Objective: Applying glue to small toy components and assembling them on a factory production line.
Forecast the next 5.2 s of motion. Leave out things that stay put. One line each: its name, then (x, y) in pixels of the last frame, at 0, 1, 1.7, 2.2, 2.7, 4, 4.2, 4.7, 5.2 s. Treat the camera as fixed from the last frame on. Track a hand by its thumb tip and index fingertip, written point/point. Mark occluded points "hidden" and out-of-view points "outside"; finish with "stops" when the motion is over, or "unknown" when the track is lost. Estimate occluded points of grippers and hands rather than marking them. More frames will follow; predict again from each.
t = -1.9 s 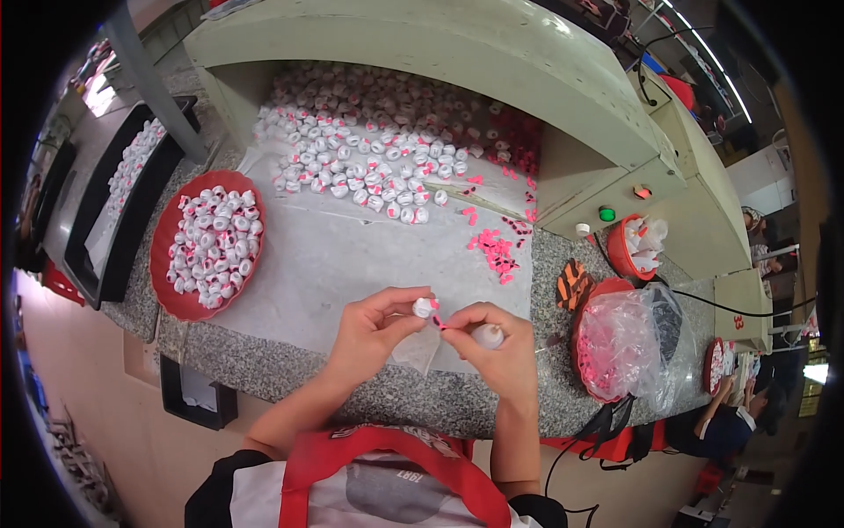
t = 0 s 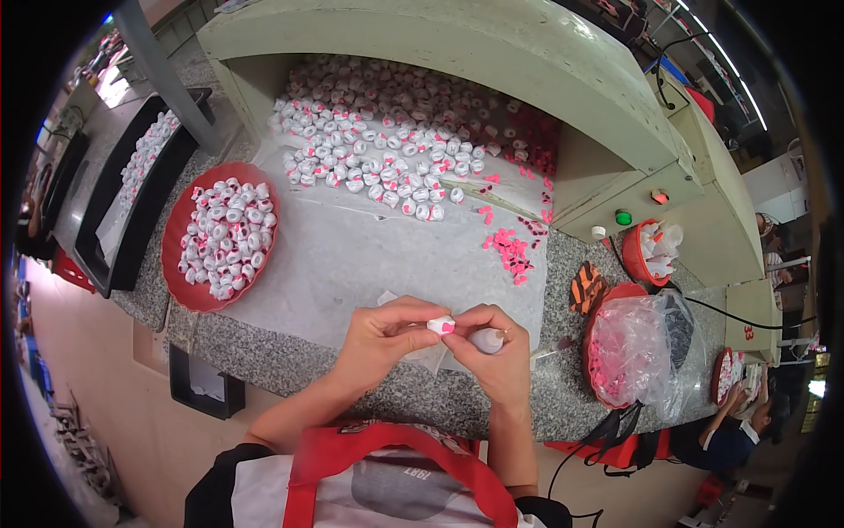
translucent glue squeeze bottle: (487, 341) (492, 336) (452, 323) (441, 316) (500, 324) (500, 371) stops
white toy head with pink bow: (440, 325) (449, 329) (411, 316) (259, 192) hidden hidden hidden hidden hidden
white toy head with pink bow: hidden hidden hidden hidden (410, 234) (438, 298) (435, 297) stops
tiny pink toy part: (447, 329) hidden (413, 321) hidden hidden hidden hidden hidden hidden
left hand: (433, 339)/(442, 313) (438, 345)/(439, 324) (403, 330)/(405, 306) (289, 213)/(291, 198) (397, 235)/(404, 220) (431, 314)/(435, 276) (429, 314)/(433, 276) unknown
right hand: (448, 337)/(456, 320) (451, 336)/(456, 320) (412, 317)/(414, 305) (404, 312)/(411, 281) (480, 323)/(503, 294) (488, 365)/(504, 345) (489, 364)/(503, 344) (487, 368)/(505, 346) (482, 369)/(495, 348)

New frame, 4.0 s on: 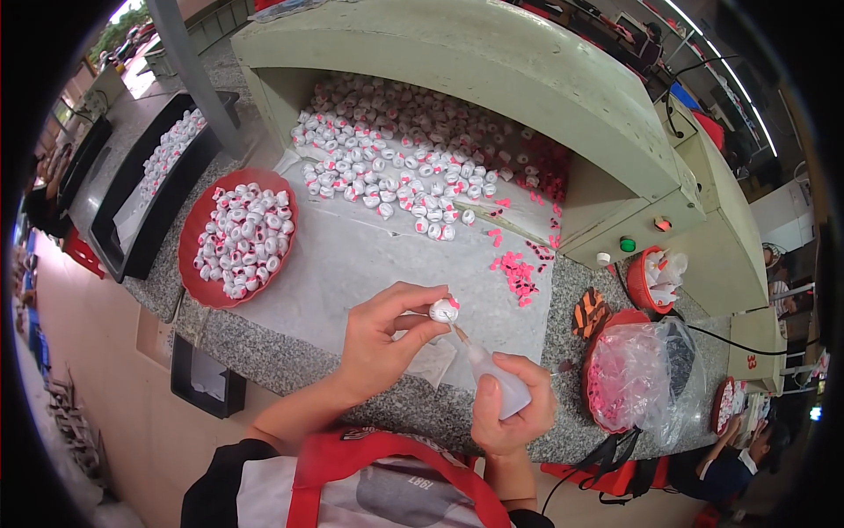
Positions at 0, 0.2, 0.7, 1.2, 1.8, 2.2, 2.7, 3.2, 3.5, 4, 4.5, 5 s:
translucent glue squeeze bottle: (498, 381) (498, 384) (500, 381) (498, 384) (504, 384) (503, 387) (548, 327) (531, 330) (530, 330) (496, 342) (493, 351) (502, 350)
white toy head with pink bow: (444, 310) (442, 310) (440, 310) (438, 309) (440, 311) (441, 314) (442, 324) (441, 324) (436, 323) (441, 316) (448, 322) (457, 323)
tiny pink toy part: hidden hidden hidden hidden hidden hidden hidden hidden hidden (442, 324) (454, 324) (462, 327)
right hand: (487, 375)/(504, 357) (488, 374)/(502, 356) (486, 378)/(504, 358) (481, 378)/(495, 359) (487, 378)/(506, 358) (485, 381)/(500, 363) (530, 324)/(538, 318) (524, 329)/(530, 322) (523, 329)/(528, 316) (458, 330)/(462, 326) (455, 331)/(462, 320) (463, 337)/(471, 315)

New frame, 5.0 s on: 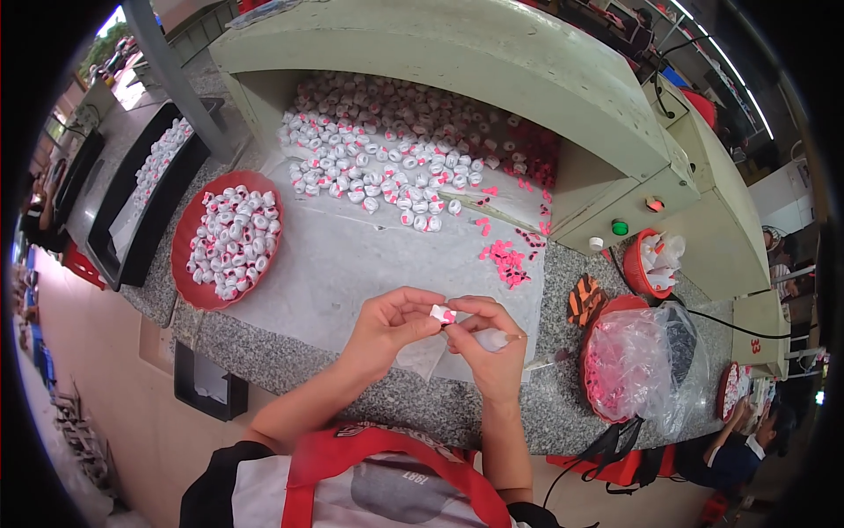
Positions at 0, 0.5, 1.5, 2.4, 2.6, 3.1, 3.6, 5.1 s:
translucent glue squeeze bottle: (491, 341) (482, 353) (422, 316) (511, 363) (500, 382) (492, 380) (488, 375) (524, 287)
white toy head with pink bow: (443, 314) (439, 326) (280, 242) hidden hidden hidden hidden hidden
left hand: (433, 322)/(440, 299) (430, 332)/(438, 310) (279, 255)/(276, 241) (434, 313)/(440, 281) (436, 323)/(441, 289) (432, 320)/(435, 290) (426, 318)/(430, 287) (445, 330)/(450, 297)
right hand: (450, 328)/(457, 305) (444, 336)/(448, 314) (389, 305)/(392, 298) (492, 360)/(513, 336) (484, 379)/(502, 357) (474, 371)/(494, 354) (471, 367)/(487, 351) (518, 290)/(531, 288)

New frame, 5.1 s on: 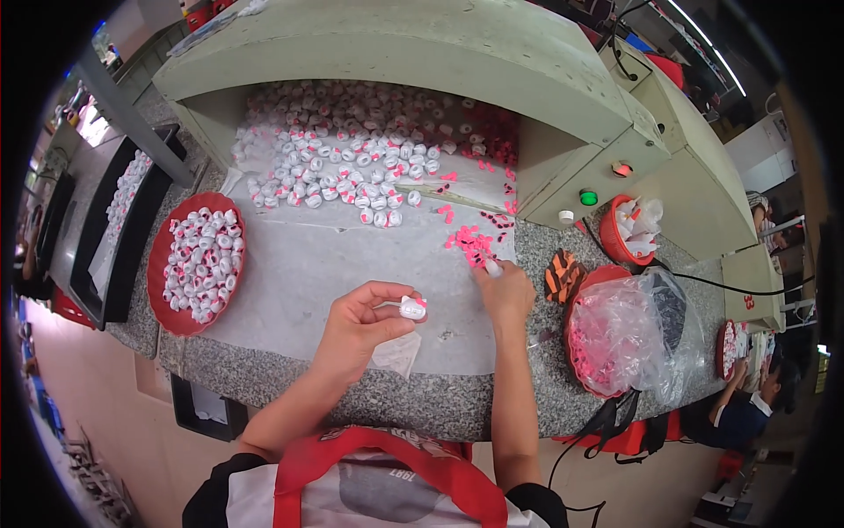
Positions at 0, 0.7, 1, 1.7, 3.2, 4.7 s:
translucent glue squeeze bottle: (494, 269) (465, 334) (466, 342) (460, 334) (408, 302) (420, 342)
white toy head with pink bow: (413, 308) (407, 317) (411, 321) (414, 313) (323, 302) (378, 320)
tiny pink toy part: hidden (407, 323) (413, 327) hidden (370, 301) (383, 322)
left hand: (411, 327)/(411, 293) (400, 329)/(405, 301) (403, 336)/(408, 305) (401, 328)/(422, 315) (319, 313)/(319, 287) (367, 330)/(375, 306)
right hand: (489, 274)/(503, 269) (422, 326)/(429, 321) (425, 330)/(434, 324) (429, 325)/(428, 319) (384, 309)/(381, 302) (376, 336)/(378, 307)

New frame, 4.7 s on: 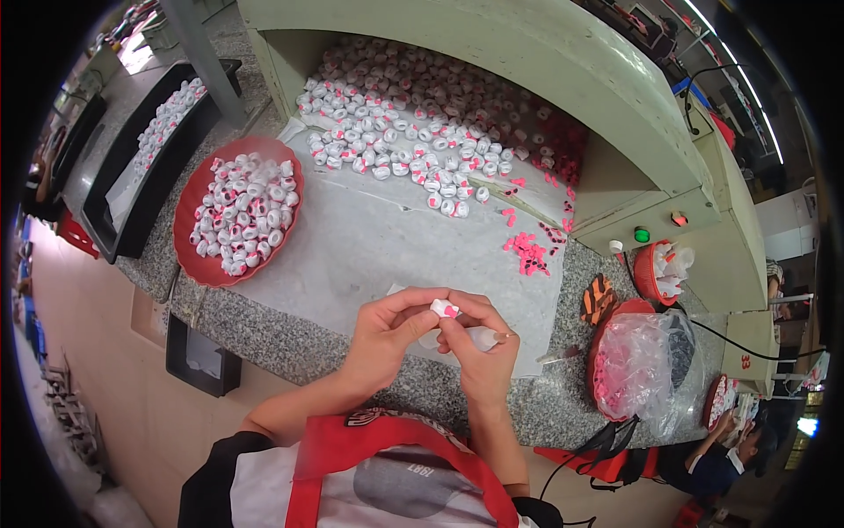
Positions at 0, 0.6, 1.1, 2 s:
translucent glue squeeze bottle: (483, 338) (483, 339) (505, 341) (449, 316)
white toy head with pink bow: (444, 309) (458, 298) (461, 327) hidden
left hand: (433, 316)/(444, 294) (437, 291)/(448, 275) (447, 340)/(455, 313) (256, 202)/(249, 174)
right hand: (440, 324)/(448, 295) (459, 311)/(472, 288) (469, 334)/(474, 319) (423, 300)/(425, 303)

